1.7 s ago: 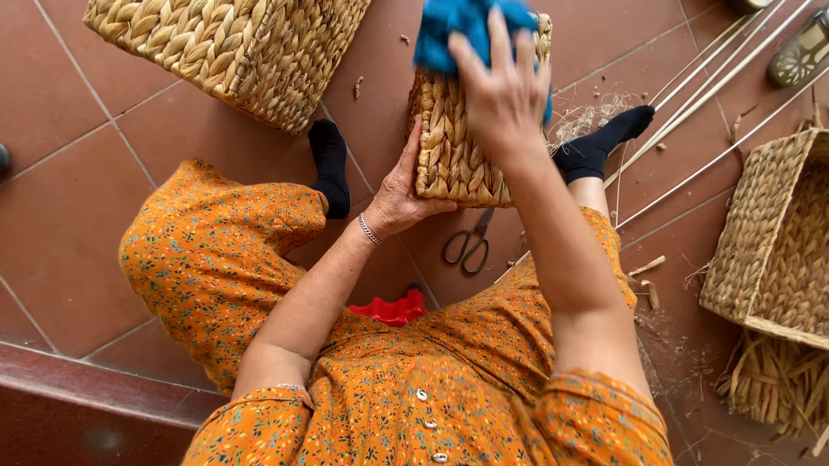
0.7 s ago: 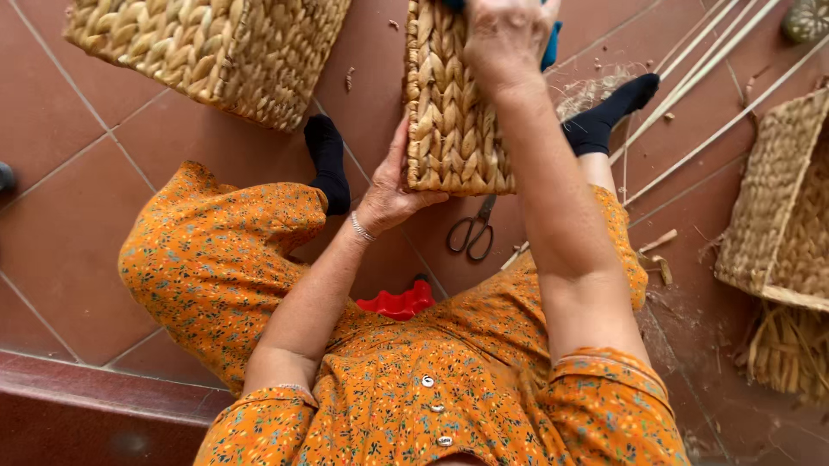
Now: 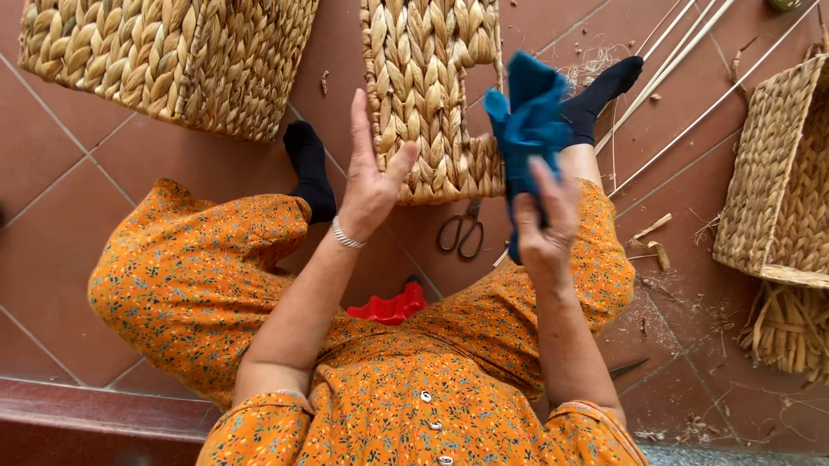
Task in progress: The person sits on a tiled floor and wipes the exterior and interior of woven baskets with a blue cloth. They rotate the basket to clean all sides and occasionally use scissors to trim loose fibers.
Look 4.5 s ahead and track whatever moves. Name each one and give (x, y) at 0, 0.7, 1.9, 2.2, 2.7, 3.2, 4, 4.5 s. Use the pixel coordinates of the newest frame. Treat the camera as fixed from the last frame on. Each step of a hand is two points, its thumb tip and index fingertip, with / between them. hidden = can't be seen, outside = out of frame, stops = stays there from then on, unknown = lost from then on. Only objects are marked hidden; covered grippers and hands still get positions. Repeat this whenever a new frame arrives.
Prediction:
small woven basket with handle cutouts: (434, 97) (367, 113) (357, 166) (365, 171) (371, 200) (380, 201) (433, 129) (430, 129)
blue cloth: (528, 129) (381, 155) (482, 128) (492, 165) (396, 162) (487, 185) (489, 117) (446, 119)
left hand: (415, 153)/(360, 88) (312, 163)/(270, 113) (285, 220)/(311, 211) (284, 241)/(310, 235) (298, 276)/(322, 265) (297, 260)/(274, 206) (349, 174)/(311, 154) (356, 172)/(313, 146)
right hand: (520, 194)/(531, 165) (400, 214)/(393, 180) (471, 159)/(482, 125) (489, 179)/(498, 157) (415, 191)/(414, 156) (490, 184)/(492, 167) (467, 138)/(491, 100) (448, 119)/(438, 107)

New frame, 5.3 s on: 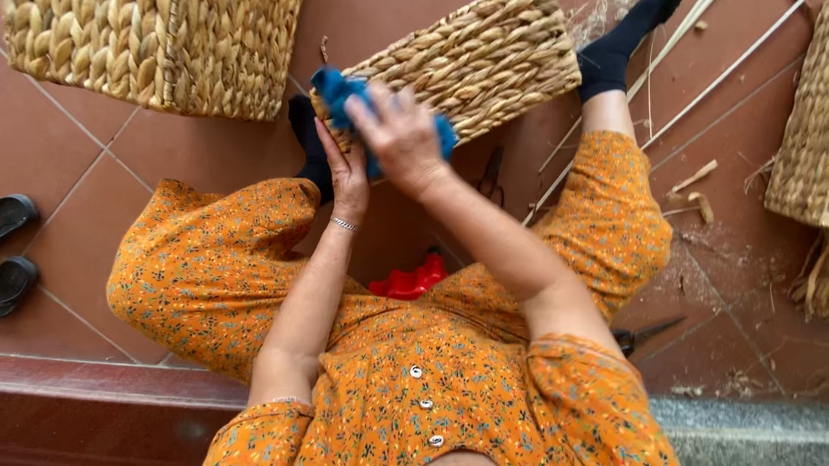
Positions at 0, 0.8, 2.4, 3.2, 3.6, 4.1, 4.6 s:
small woven basket with handle cutouts: (447, 75) (427, 85) (420, 114) (425, 99) (424, 98) (402, 108) (417, 103)
blue cloth: (363, 114) (378, 130) (437, 196) stops
tuft of loose fibers: (592, 17) (592, 17) hidden (560, 91) (554, 96) (596, 6) hidden
left hand: (355, 147)/(315, 124) (350, 128)/(308, 112) (336, 164)/(293, 140) (337, 164)/(293, 140) (340, 161)/(297, 137) (321, 168)/(278, 145) (330, 168)/(287, 143)
right hand: (382, 123)/(362, 98) (377, 154)/(366, 125) unknown

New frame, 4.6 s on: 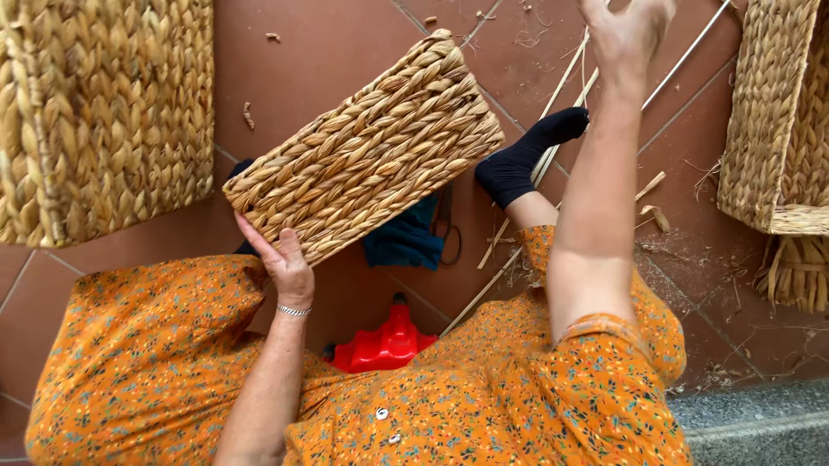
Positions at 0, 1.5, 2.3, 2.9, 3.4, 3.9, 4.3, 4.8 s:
small woven basket with handle cutouts: (364, 149) (338, 142) (351, 147) (375, 122) (381, 135) (370, 139) (376, 136) (387, 129)
blue cloth: (405, 236) (350, 214) (492, 65) (308, 181) (386, 141) (478, 82) (522, 101) (539, 100)
left hand: (285, 232)/(235, 214) (325, 249)/(320, 217) (303, 187)/(242, 165) (286, 187)/(240, 170) (279, 189)/(245, 171) (280, 189)/(244, 173) (277, 183)/(241, 166) (288, 202)/(273, 177)

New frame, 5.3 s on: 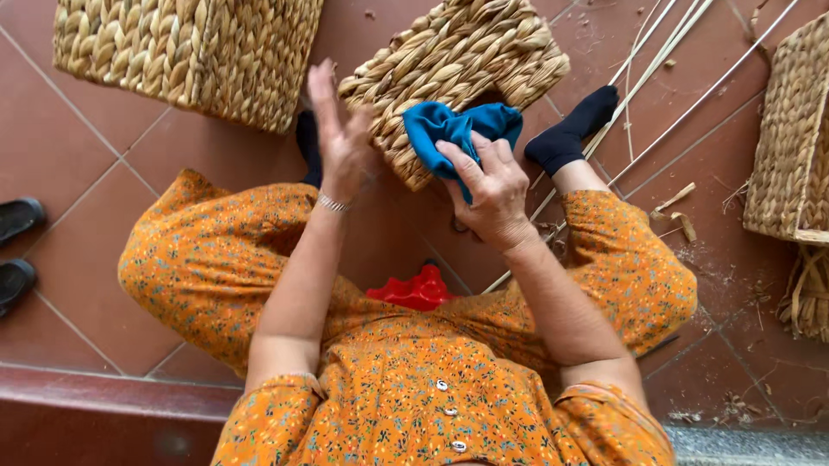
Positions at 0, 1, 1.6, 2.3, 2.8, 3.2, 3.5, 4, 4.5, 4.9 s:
small woven basket with handle cutouts: (453, 80) (455, 96) (458, 118) (418, 100) (403, 77) (398, 80) (397, 102) (475, 134) (482, 148) (452, 147)
blue cloth: (456, 136) (421, 169) (468, 170) (530, 123) (505, 91) (500, 106) (517, 108) (602, 121) (432, 174) (497, 192)
left hand: (353, 114)/(325, 76) (368, 101)/(364, 78) (376, 106)/(370, 84) (359, 89)/(343, 50) (341, 87)/(321, 34) (302, 102)/(283, 41) (298, 109)/(270, 59) (368, 120)/(378, 120) (407, 141)/(393, 112) (371, 127)/(364, 106)
right hand: (446, 179)/(437, 148) (433, 205)/(418, 182) (453, 174)/(481, 144) (515, 131)/(541, 96) (495, 94)/(511, 46) (494, 106)/(506, 77) (517, 101)/(531, 74) (596, 103)/(604, 89) (454, 206)/(449, 158) (515, 220)/(494, 184)

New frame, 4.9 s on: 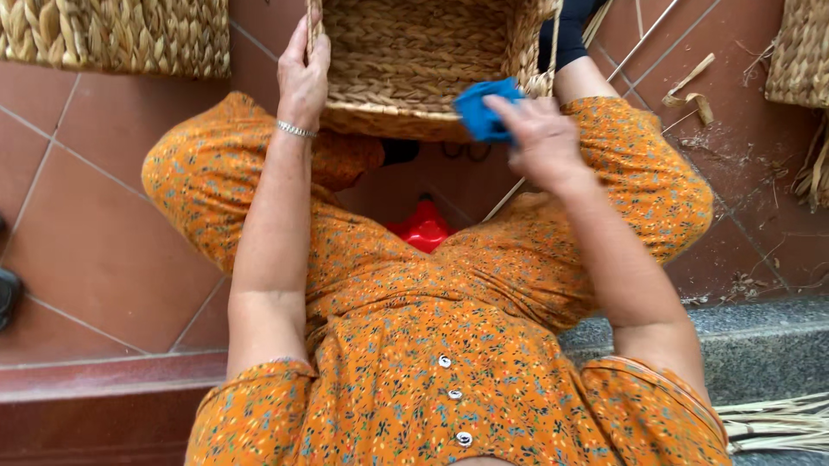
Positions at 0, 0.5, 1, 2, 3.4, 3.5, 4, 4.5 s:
small woven basket with handle cutouts: (430, 54) (441, 55) (438, 55) (434, 50) (432, 46) (433, 50) (422, 49) (447, 35)
blue cloth: (488, 109) (382, 104) (457, 111) (423, 106) (552, 30) (554, 33) (536, 98) (379, 97)
left hand: (327, 38)/(315, 9) (333, 34)/(325, 8) (330, 36)/(319, 9) (312, 22)/(317, 8) (328, 64)/(326, 36) (327, 60)/(324, 35) (323, 57)/(320, 37) (253, 29)/(305, 8)
right hand: (511, 142)/(483, 98) (400, 126)/(376, 93) (476, 136)/(455, 104) (436, 133)/(419, 103) (544, 29)/outside (544, 23)/outside (523, 124)/(541, 97) (372, 122)/(373, 89)

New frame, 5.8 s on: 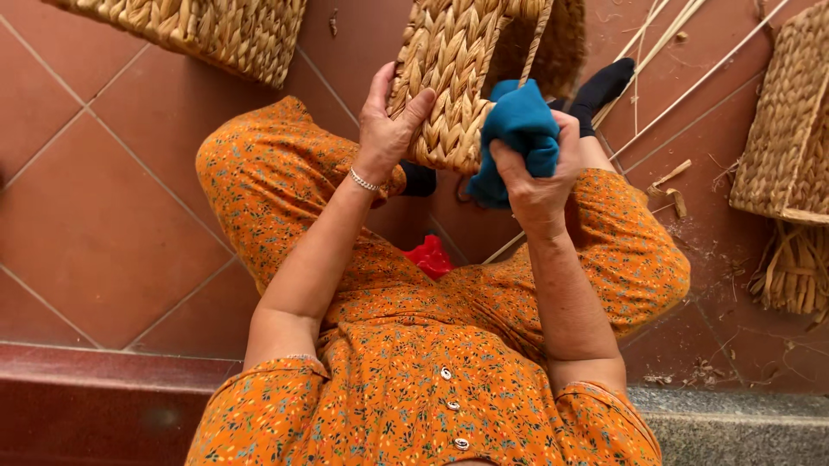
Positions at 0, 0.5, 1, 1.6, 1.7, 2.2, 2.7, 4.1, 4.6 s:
small woven basket with handle cutouts: (479, 71) (547, 98) (559, 66) (527, 76) (527, 84) (517, 82) (553, 62) (559, 76) (542, 88)
blue cloth: (516, 140) (681, 122) (549, 154) outside (579, 58) (621, 107) (496, 104) (521, 120) (555, 33)
left hand: (431, 95)/(407, 61) (489, 103)/(471, 66) (462, 107)/(466, 72) (460, 94)/(457, 55) (459, 86)/(461, 54) (455, 93)/(455, 63) (463, 92)/(477, 89) (467, 97)/(473, 68) (476, 115)/(466, 71)
right hand: (495, 146)/(530, 123) (668, 115)/(709, 108) (499, 177)/(508, 141) (500, 14)/outside (493, 84)/(550, 35) (628, 148)/(641, 88) (493, 160)/(507, 126) (522, 154)/(519, 119) (569, 60)/(562, 27)

